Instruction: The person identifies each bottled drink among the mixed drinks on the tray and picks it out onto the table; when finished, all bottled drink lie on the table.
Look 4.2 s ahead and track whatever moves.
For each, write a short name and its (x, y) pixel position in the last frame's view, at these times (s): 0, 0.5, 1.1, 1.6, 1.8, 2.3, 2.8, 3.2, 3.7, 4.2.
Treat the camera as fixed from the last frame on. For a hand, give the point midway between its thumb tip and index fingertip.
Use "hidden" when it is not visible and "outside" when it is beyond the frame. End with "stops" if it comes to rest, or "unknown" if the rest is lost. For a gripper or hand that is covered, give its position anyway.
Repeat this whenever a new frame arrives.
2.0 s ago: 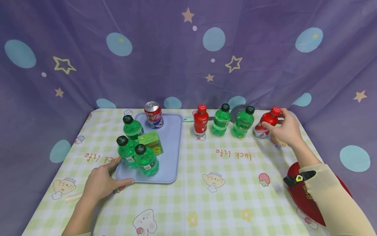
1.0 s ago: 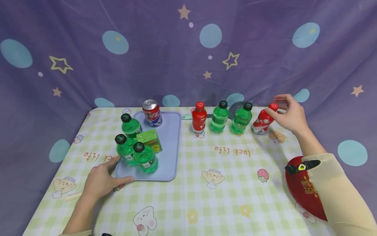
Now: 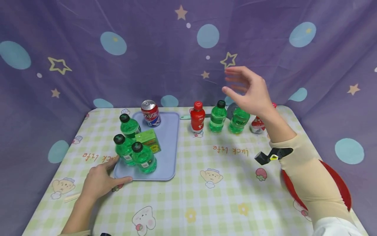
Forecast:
green soda bottle with black cap: (144, 159) (144, 159) (144, 159) (144, 159) (144, 159) (144, 159) (144, 158) (144, 158) (149, 157) (164, 148)
right hand: (220, 79) (187, 96) (159, 122) (151, 135) (145, 141) (135, 150) (131, 150) (131, 150) (137, 149) (154, 138)

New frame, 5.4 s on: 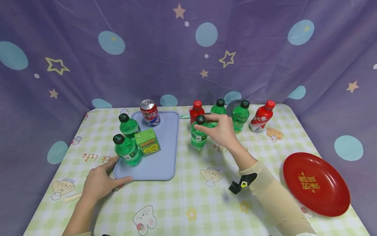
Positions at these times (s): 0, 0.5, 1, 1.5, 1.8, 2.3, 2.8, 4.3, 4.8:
right hand: (193, 122) (193, 124) (192, 125) (193, 125) (193, 125) (191, 122) (164, 116) (114, 140) (112, 140)

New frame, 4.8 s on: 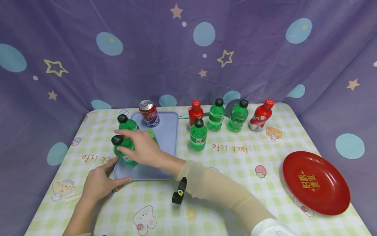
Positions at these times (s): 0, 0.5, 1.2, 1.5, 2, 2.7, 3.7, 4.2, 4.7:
green soda bottle with black cap: (126, 151) (127, 153) (142, 153) (153, 153) (179, 149) (208, 148) (224, 135) stops
right hand: (111, 141) (109, 144) (126, 141) (139, 140) (169, 136) (202, 134) (222, 120) (220, 118) (219, 119)

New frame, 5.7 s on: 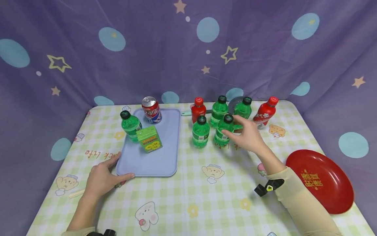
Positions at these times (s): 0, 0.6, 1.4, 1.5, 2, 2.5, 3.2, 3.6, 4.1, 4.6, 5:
right hand: (220, 125) (221, 125) (212, 109) (207, 105) (168, 95) (127, 99) (115, 107) (119, 112) (121, 120) stops

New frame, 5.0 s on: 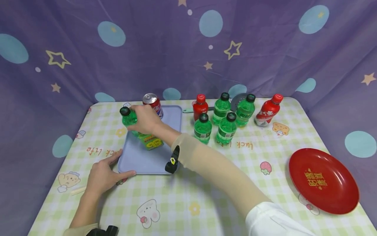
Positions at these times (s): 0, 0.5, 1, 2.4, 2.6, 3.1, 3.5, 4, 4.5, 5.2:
green soda bottle with black cap: (131, 122) (128, 108) (138, 94) (225, 71) (236, 75) (255, 85) (261, 97) (259, 110) (255, 119) (251, 126)
right hand: (123, 118) (120, 104) (129, 90) (219, 62) (230, 65) (251, 77) (258, 90) (258, 104) (253, 114) (250, 121)

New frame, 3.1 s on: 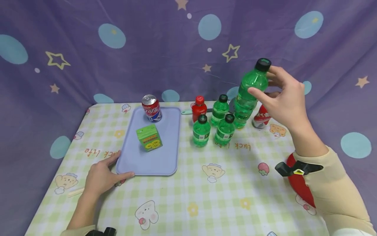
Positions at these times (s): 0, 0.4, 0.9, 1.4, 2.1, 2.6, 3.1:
green soda bottle with black cap: (253, 87) (258, 99) (257, 112) (253, 121) (249, 128) (248, 129) hidden
right hand: (249, 79) (256, 92) (256, 105) (251, 116) (248, 122) (248, 123) unknown

